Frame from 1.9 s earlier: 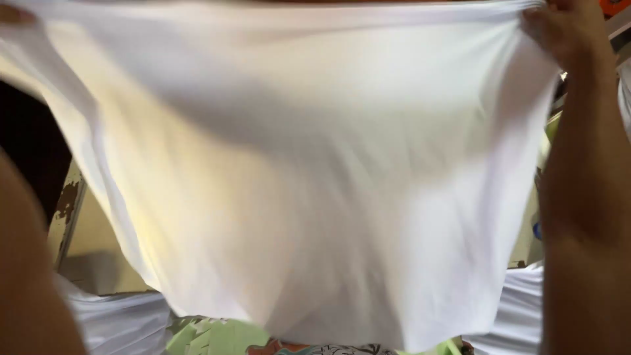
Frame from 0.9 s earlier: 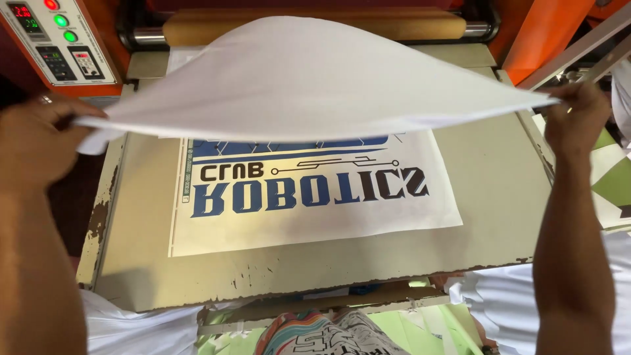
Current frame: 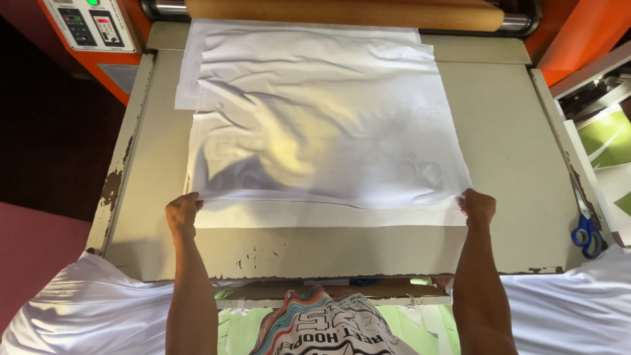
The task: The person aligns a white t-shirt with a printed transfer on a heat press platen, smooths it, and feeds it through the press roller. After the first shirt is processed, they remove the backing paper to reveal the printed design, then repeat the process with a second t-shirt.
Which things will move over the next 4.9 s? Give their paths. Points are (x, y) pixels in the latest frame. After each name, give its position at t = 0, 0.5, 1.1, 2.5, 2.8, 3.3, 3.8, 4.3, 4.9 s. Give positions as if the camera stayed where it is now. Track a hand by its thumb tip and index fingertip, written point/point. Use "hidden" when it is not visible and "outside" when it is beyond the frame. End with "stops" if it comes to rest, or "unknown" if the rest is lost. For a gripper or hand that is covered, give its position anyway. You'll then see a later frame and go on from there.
white t-shirt fabric panel: (323, 116) (323, 120) (322, 126) (327, 140) (321, 138) (325, 140) (324, 141) (320, 139) (318, 136)
left hand: (195, 195)/(196, 191) (190, 206)/(184, 210) (182, 217)/(178, 221) (174, 228)/(178, 233) (175, 247)/(171, 231) (168, 235)/(166, 237) (172, 236)/(175, 235) (205, 220)/(201, 211) (184, 223)/(167, 228)
right hand: (469, 193)/(464, 196) (469, 201)/(467, 216) (470, 212)/(475, 217) (474, 221)/(481, 219) (481, 214)/(483, 223) (484, 218)/(484, 225) (475, 235)/(480, 232) (455, 205)/(461, 202) (459, 218)/(476, 222)

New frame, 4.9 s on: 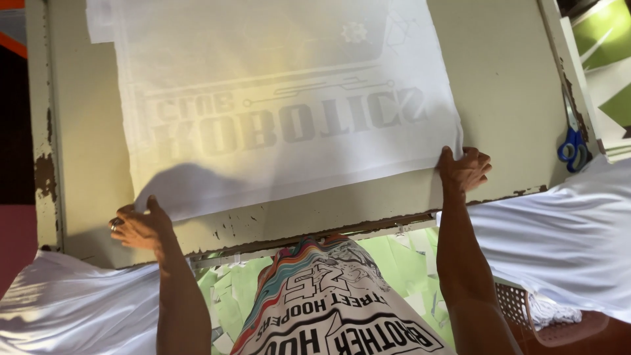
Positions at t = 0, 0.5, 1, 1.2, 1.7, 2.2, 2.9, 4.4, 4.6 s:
white t-shirt fabric panel: (281, 77) (285, 75) (284, 75) (289, 77) (285, 74) (285, 78) (272, 94) (274, 103) (279, 111)
Robotics Club printed transfer paper: (281, 77) (281, 77) (281, 77) (281, 77) (281, 77) (282, 81) (266, 96) (270, 110) (278, 121)
left hand: (149, 200)/(130, 209) (144, 201)/(144, 204) (145, 210)/(146, 213) (141, 219)/(136, 216) (185, 180)/(171, 172) (210, 193)/(190, 182) (201, 217)/(183, 204) (218, 216)/(194, 205) (219, 218)/(193, 210)
right hand: (447, 151)/(464, 153) (461, 151)/(463, 152) (463, 154)/(466, 155) (467, 165)/(476, 160) (423, 141)/(428, 137) (420, 150)/(429, 144) (406, 178)/(415, 169) (395, 180)/(409, 170) (397, 181)/(411, 172)

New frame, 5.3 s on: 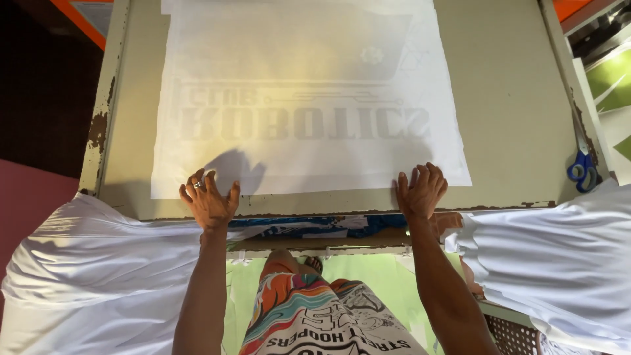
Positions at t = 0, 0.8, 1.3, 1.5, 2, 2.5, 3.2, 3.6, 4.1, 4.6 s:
left hand: (236, 183)/(212, 173) (235, 181)/(211, 173) (236, 179)/(213, 170) (237, 179)/(215, 167) (236, 180)/(216, 168) (236, 180)/(216, 168) (235, 180)/(216, 167) (236, 180)/(216, 167) (262, 183)/(242, 157) (289, 181)/(273, 153)
right hand: (402, 172)/(418, 167) (402, 171)/(419, 167) (402, 171)/(418, 167) (400, 171)/(415, 166) (400, 171)/(414, 167) (400, 172)/(414, 167) (400, 173)/(414, 167) (400, 172)/(415, 166) (379, 174)/(400, 156) (340, 175)/(364, 152)

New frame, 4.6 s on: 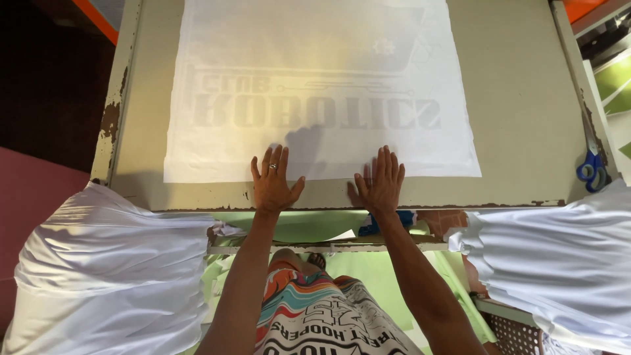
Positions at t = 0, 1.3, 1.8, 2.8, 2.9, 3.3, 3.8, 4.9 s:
right hand: (354, 172)/(378, 149) (357, 172)/(371, 160) stops

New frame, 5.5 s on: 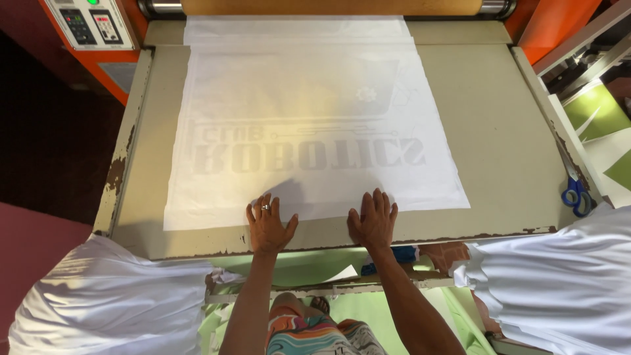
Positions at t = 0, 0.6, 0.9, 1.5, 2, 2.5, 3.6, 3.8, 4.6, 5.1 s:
white t-shirt fabric panel: (308, 118) (309, 118) (309, 119) (311, 117) (307, 122) (307, 120) (305, 116) (302, 112) (286, 106) (287, 105)
Robotics Club printed transfer paper: (308, 120) (309, 120) (309, 121) (311, 119) (308, 123) (307, 121) (305, 118) (302, 114) (287, 108) (287, 107)
left hand: (298, 216)/(277, 198) (298, 214)/(278, 197) (297, 214)/(278, 196) (295, 214)/(274, 193) (296, 213)/(275, 196) (295, 214)/(276, 195) (258, 203)/(242, 190) (240, 188)/(217, 170) (224, 183)/(202, 164) (224, 179)/(202, 160)
right hand: (351, 210)/(366, 195) (351, 209)/(365, 193) (351, 208)/(367, 191) (350, 209)/(368, 191) (351, 209)/(368, 191) (351, 208)/(368, 191) (378, 197)/(390, 185) (385, 183)/(402, 169) (363, 179)/(382, 164) (363, 177)/(383, 163)

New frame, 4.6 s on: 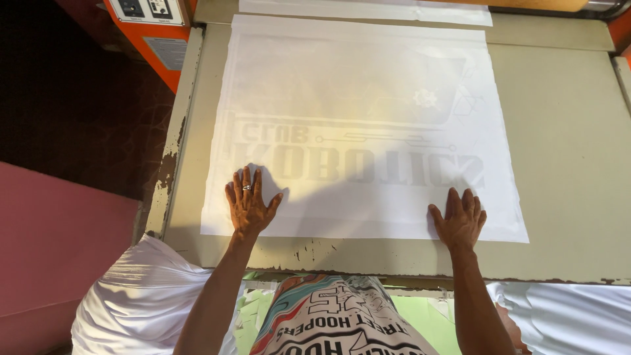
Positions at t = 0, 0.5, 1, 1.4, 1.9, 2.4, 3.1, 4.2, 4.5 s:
white t-shirt fabric panel: (360, 118) (360, 116) (360, 112) (361, 110) (361, 108) (361, 105) (361, 103) stops
Robotics Club printed transfer paper: (360, 120) (360, 118) (360, 114) (361, 112) (361, 110) (361, 107) (361, 105) stops
left hand: (282, 194)/(259, 170) (283, 190)/(259, 166) (283, 187)/(260, 164) (284, 185)/(261, 163) (285, 183)/(261, 161) (285, 179)/(262, 158) (285, 177)/(262, 157) (285, 173)/(262, 152) (286, 172)/(262, 152)
right hand: (430, 203)/(452, 188) (430, 201)/(452, 186) (432, 198)/(453, 184) (431, 196)/(453, 182) (431, 193)/(453, 179) (431, 190)/(452, 177) (431, 187)/(452, 174) (431, 182)/(452, 169) (431, 181)/(452, 168)

